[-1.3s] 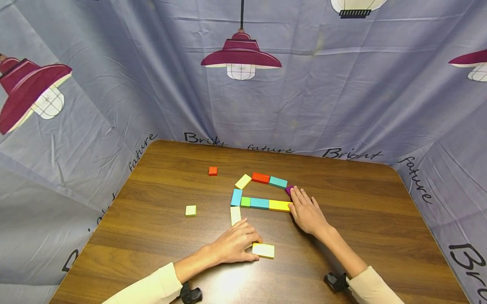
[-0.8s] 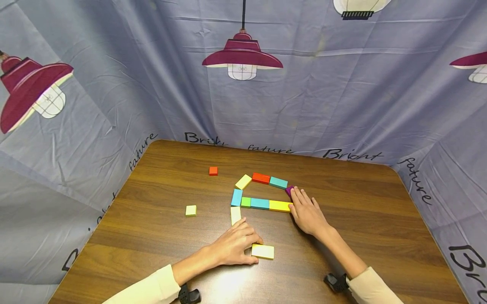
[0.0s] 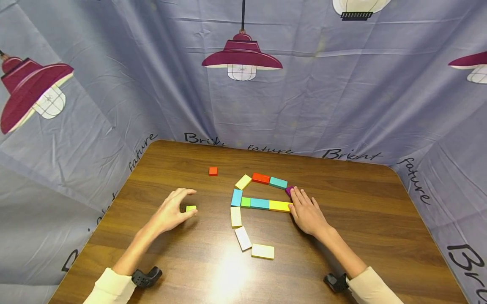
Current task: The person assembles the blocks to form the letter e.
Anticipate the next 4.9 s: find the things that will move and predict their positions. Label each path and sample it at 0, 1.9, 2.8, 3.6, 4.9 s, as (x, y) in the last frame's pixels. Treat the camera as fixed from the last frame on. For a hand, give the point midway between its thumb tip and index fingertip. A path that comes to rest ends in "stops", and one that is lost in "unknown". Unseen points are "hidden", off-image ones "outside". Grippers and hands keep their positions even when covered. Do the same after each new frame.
small pale yellow square block: (191, 209) (248, 226) (280, 248) (281, 253) (279, 254)
left hand: (201, 203) (250, 229) (282, 250) (283, 256) (270, 230)

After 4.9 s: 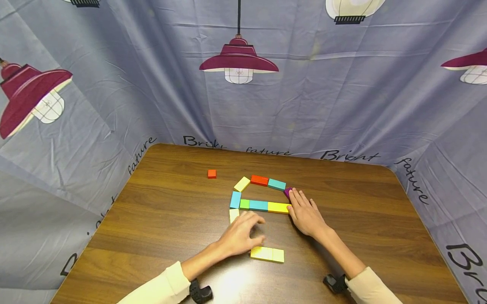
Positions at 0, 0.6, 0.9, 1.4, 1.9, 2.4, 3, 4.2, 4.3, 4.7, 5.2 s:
small red square block: (212, 174) (212, 174) (212, 174) (212, 173) (213, 176) (233, 182) (262, 210) (294, 256) stops
left hand: (268, 232) (226, 183) (216, 174) (214, 173) (217, 176) (237, 184) (267, 212) (298, 259) stops

